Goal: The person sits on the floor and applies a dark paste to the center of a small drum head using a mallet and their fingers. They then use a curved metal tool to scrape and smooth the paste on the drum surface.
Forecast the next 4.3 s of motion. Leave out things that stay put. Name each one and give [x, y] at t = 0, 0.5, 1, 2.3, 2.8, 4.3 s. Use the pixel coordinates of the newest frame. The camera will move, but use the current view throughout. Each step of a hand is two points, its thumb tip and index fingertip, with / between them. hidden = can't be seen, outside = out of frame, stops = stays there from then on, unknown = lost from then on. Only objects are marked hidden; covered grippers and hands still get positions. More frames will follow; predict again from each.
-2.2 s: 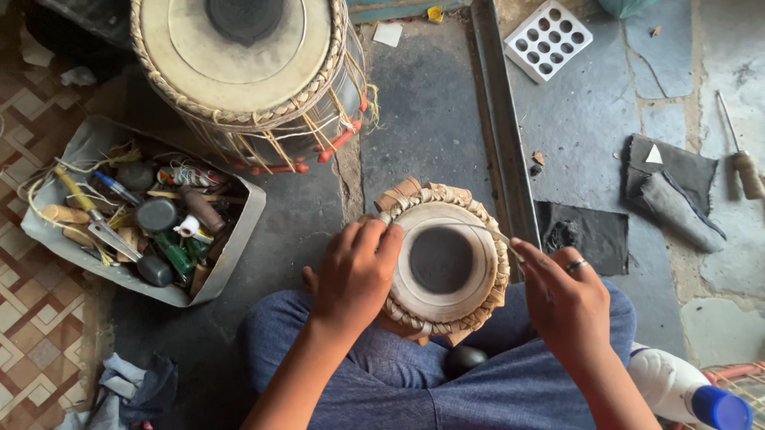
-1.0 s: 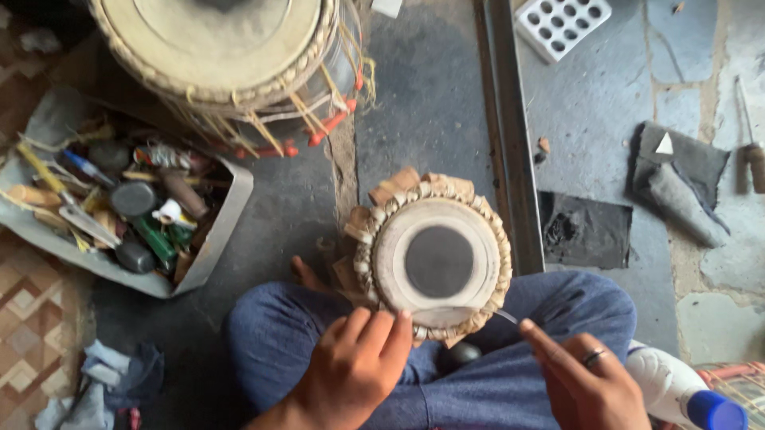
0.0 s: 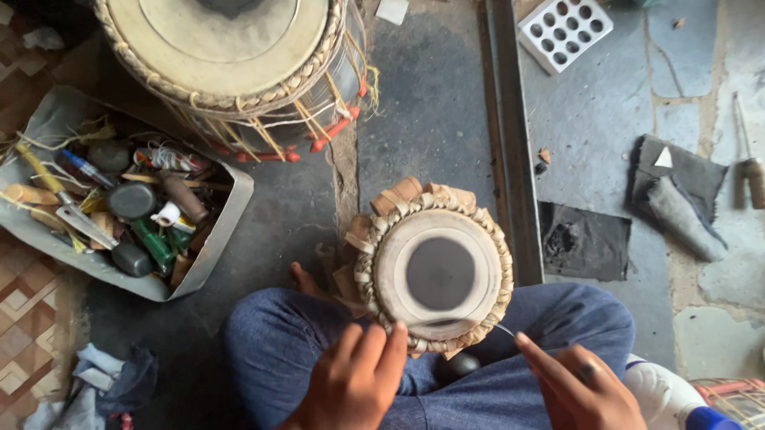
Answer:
curved metal scraper strip: [457, 320] hidden hidden [489, 238] [502, 232] [458, 176]
left hand: [394, 344]/[400, 314] [403, 336]/[407, 302] [396, 314]/[404, 287] [398, 319]/[397, 311] [410, 334]/[411, 328] [385, 278]/[383, 266]
right hand: [537, 348]/[523, 314] [542, 338]/[524, 302] [537, 327]/[519, 292] [537, 329]/[562, 309] [467, 350]/[453, 313] [438, 361]/[458, 284]

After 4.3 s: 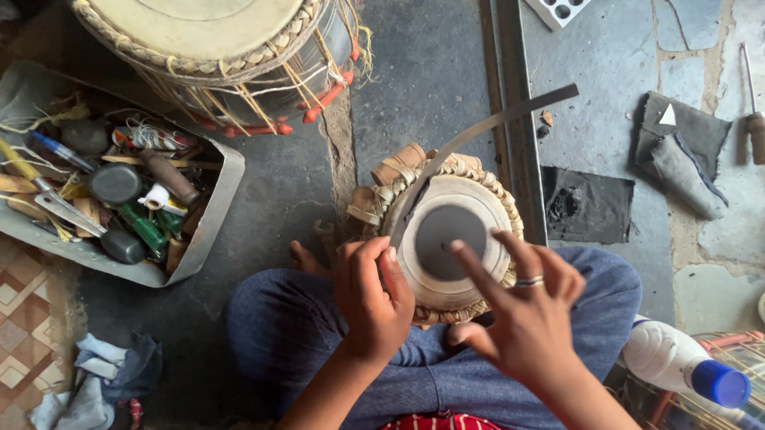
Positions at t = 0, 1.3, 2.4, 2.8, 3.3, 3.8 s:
curved metal scraper strip: [460, 139] [465, 149] [526, 230] [554, 246] [536, 240] [534, 238]
left hand: [387, 249]/[386, 238] [385, 246]/[384, 232] [411, 292]/[409, 288] [442, 295]/[441, 266] [434, 290]/[434, 265] [433, 293]/[438, 268]
right hand: [447, 330]/[464, 252] [431, 320]/[452, 248] [540, 275]/[503, 239] [548, 275]/[509, 241] [525, 259]/[508, 251] [520, 259]/[507, 255]

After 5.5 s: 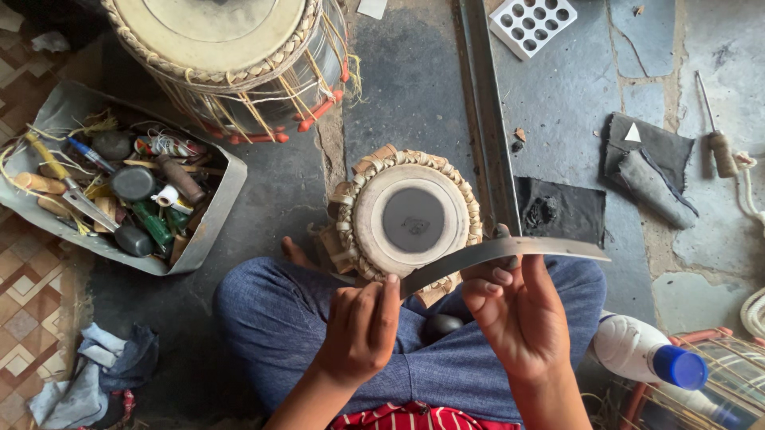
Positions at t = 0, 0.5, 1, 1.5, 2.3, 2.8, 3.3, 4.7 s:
curved metal scraper strip: [502, 246] [513, 256] [466, 208] [427, 225] [439, 196] [445, 219] [446, 212] [452, 216]
left hand: [393, 291]/[394, 275] [399, 295]/[402, 282] [356, 286]/[357, 262] [363, 275]/[371, 252] [351, 241]/[360, 221] [377, 243]/[379, 223] [377, 244]/[378, 223] [380, 252]/[382, 232]
right hand: [540, 249]/[505, 234] [535, 250]/[512, 244] [546, 244]/[527, 257] [534, 260]/[561, 235] [515, 233]/[526, 211] [523, 262]/[511, 238] [528, 273]/[517, 243] [534, 278]/[522, 251]

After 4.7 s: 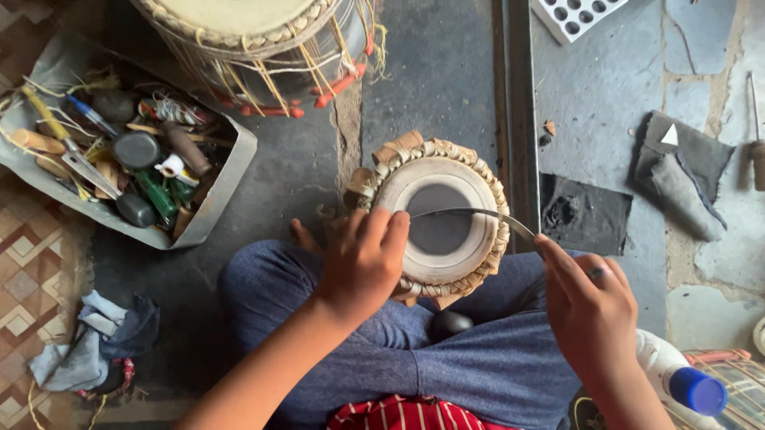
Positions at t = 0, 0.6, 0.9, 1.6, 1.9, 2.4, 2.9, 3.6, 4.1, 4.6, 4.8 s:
curved metal scraper strip: [476, 211] [550, 227] [595, 216] [648, 281] [615, 250] [527, 236] [568, 259] [543, 309] [557, 292] [528, 263] [528, 260]
black cloth with dark paste: [585, 215] [585, 215] [585, 215] [585, 215] [585, 215] [585, 215] [585, 215] [585, 215] [585, 215] [590, 222] [569, 225]
left hand: [396, 243]/[400, 222] [423, 283]/[423, 275] [463, 305]/[455, 299] [499, 344]/[494, 344] [485, 323]/[477, 318] [435, 317]/[433, 309] [470, 334]/[474, 349] [457, 326]/[460, 326] [448, 329]/[447, 325] stops
right hand: [555, 283]/[547, 255] [549, 293]/[560, 269] [476, 310]/[467, 301] [575, 295]/[571, 299] [616, 250]/[614, 255] [585, 210]/[582, 205] [592, 197]/[604, 196] [534, 308]/[517, 280] [556, 272]/[532, 265] [541, 204]/[553, 169] [550, 201]/[555, 176]

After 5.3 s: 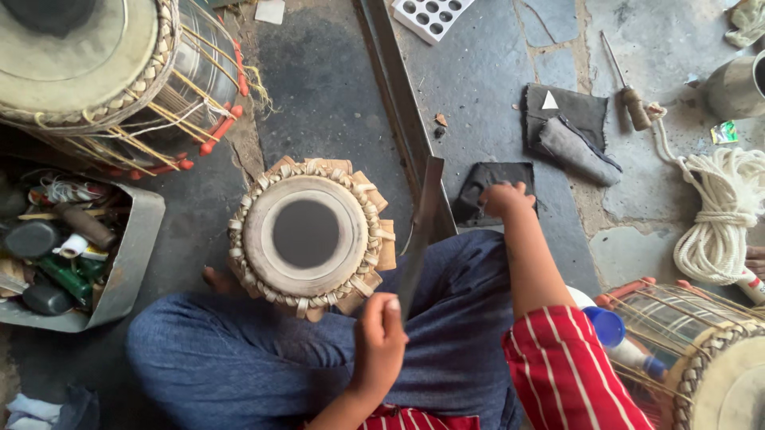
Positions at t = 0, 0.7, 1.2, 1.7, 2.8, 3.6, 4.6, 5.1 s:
small tabla drum: [306, 234] [306, 234] [313, 220] [314, 190] [323, 193] [316, 238] [323, 232] [322, 228]
curved metal scraper strip: [421, 233] [476, 188] [469, 186] stops
left hand: [395, 301]/[400, 304] [472, 232]/[461, 228] [367, 288]/[260, 220] [373, 262]/[277, 157] [340, 236]/[282, 169] [282, 220]/[278, 188] [285, 209]/[281, 179] [285, 207]/[280, 177]
right hand: [493, 216]/[478, 198] [476, 263]/[480, 252] [428, 279]/[440, 214] [387, 253]/[394, 185] [361, 235]/[359, 187] [330, 315]/[348, 237] [329, 288]/[355, 220] [319, 292]/[328, 227]

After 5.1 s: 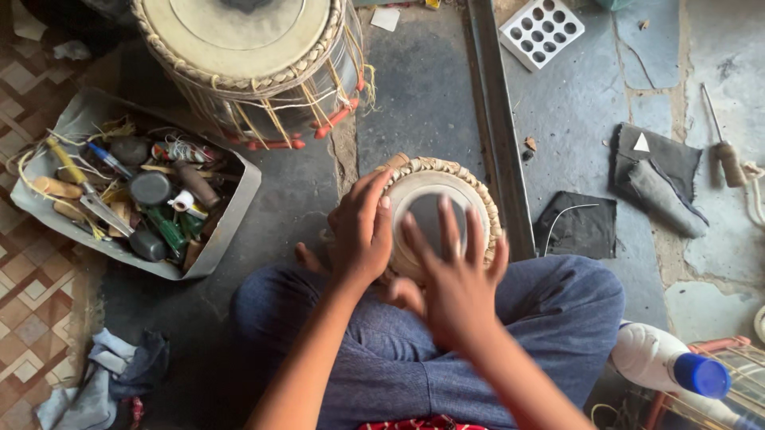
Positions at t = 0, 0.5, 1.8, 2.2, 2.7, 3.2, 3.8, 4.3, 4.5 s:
small tabla drum: [433, 225] [430, 225] [437, 224] [429, 222] [410, 209] [402, 213] [415, 231] [416, 234] [426, 243]
left hand: [386, 200]/[386, 171] [382, 198]/[386, 171] [387, 198]/[388, 172] [381, 198]/[379, 168] [451, 143]/[444, 94] [396, 142]/[378, 146] [452, 188]/[464, 136] [484, 221]/[487, 158] [454, 195]/[456, 138]
right hand: [402, 288]/[425, 226] [418, 279]/[443, 221] [416, 293]/[446, 233] [495, 199]/[467, 172] [490, 174]/[455, 156] [462, 236]/[501, 196] [511, 203]/[482, 181] [506, 211]/[487, 196] [512, 216]/[492, 202]

